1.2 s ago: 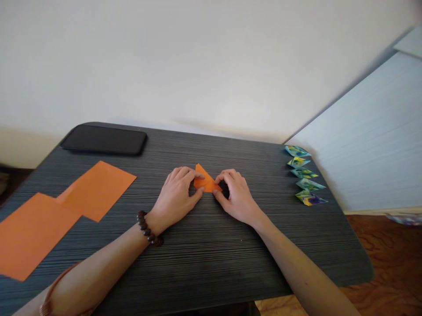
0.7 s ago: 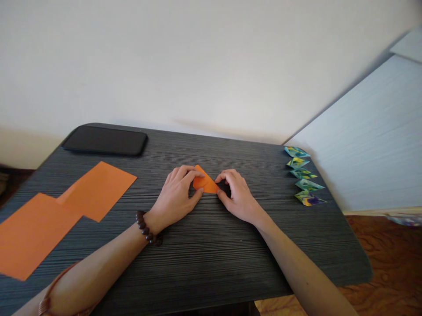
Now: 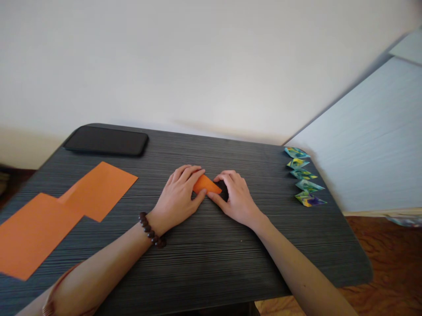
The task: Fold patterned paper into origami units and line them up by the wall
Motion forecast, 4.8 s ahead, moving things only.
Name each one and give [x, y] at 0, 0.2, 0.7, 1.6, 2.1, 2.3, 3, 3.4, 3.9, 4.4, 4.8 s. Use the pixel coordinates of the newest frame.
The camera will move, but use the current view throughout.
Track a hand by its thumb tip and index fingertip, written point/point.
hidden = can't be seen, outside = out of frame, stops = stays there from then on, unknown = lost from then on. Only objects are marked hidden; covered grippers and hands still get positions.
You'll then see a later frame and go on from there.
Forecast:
folded orange origami paper: [206, 184] [207, 185] [206, 186] [205, 190] [203, 193] [203, 194] [203, 198] stops
left hand: [204, 190]/[206, 171] [202, 186]/[205, 172] [202, 190]/[208, 175] [200, 186]/[208, 179] [197, 188]/[199, 186] [194, 188]/[199, 187] [188, 206]/[197, 198] [187, 210]/[203, 198] [189, 209]/[200, 196] [190, 212]/[200, 197] [192, 212]/[200, 198]
right hand: [212, 194]/[215, 182] [213, 191]/[213, 179] [215, 190]/[212, 180] [215, 188]/[211, 184] [215, 191]/[207, 188] [216, 192]/[207, 188] [215, 203]/[208, 194] [221, 203]/[215, 196] [215, 204]/[207, 194] [215, 206]/[207, 194] [216, 210]/[208, 198]

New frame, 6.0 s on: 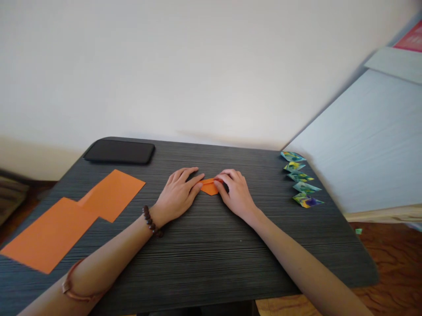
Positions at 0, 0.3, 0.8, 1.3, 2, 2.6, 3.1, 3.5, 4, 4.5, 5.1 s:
left hand: [200, 185]/[205, 175] [200, 187]/[207, 179] [199, 190]/[206, 183] [201, 185]/[206, 180] [201, 191]/[205, 180] [199, 192]/[205, 191] [198, 194]/[206, 194] [198, 194]/[199, 195] [197, 189]/[200, 189] [197, 189]/[199, 184] [194, 188]/[198, 183]
right hand: [218, 183]/[216, 179] [219, 184]/[217, 183] [216, 188]/[213, 186] [219, 187]/[215, 186] [219, 192]/[215, 187] [219, 189]/[215, 190] [214, 193]/[210, 192] [213, 194]/[210, 194] [213, 188]/[211, 189] [212, 188]/[209, 184] [215, 190]/[213, 184]

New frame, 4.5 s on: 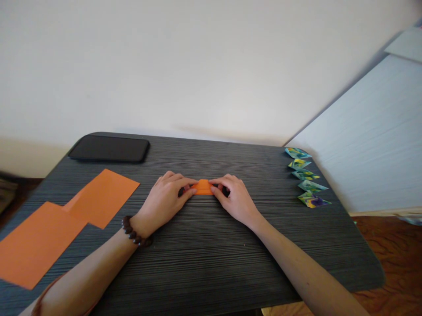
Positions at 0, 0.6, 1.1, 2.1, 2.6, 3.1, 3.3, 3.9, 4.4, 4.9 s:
folded orange origami paper: [203, 187] [204, 187] [206, 188] [205, 186] [207, 192] [206, 189] [207, 192] [207, 192] [208, 196] [205, 200]
left hand: [196, 190]/[198, 184] [193, 188]/[197, 183] [193, 188]/[199, 185] [195, 193]/[203, 188] [200, 195]/[205, 190] [200, 191]/[201, 188] [200, 192]/[201, 192] [199, 190]/[202, 187] [199, 188]/[203, 189] [204, 196]/[205, 197]
right hand: [213, 188]/[209, 184] [216, 190]/[214, 184] [223, 191]/[217, 183] [214, 196]/[211, 190] [216, 194]/[211, 190] [217, 193]/[214, 192] [216, 195]/[214, 192] [219, 192]/[216, 195] [222, 187]/[224, 199] [217, 195]/[215, 199]

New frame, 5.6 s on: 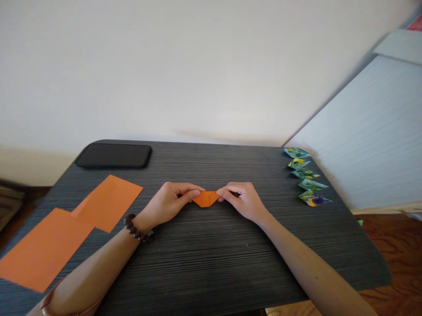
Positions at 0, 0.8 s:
folded orange origami paper: [206, 198] [205, 187]

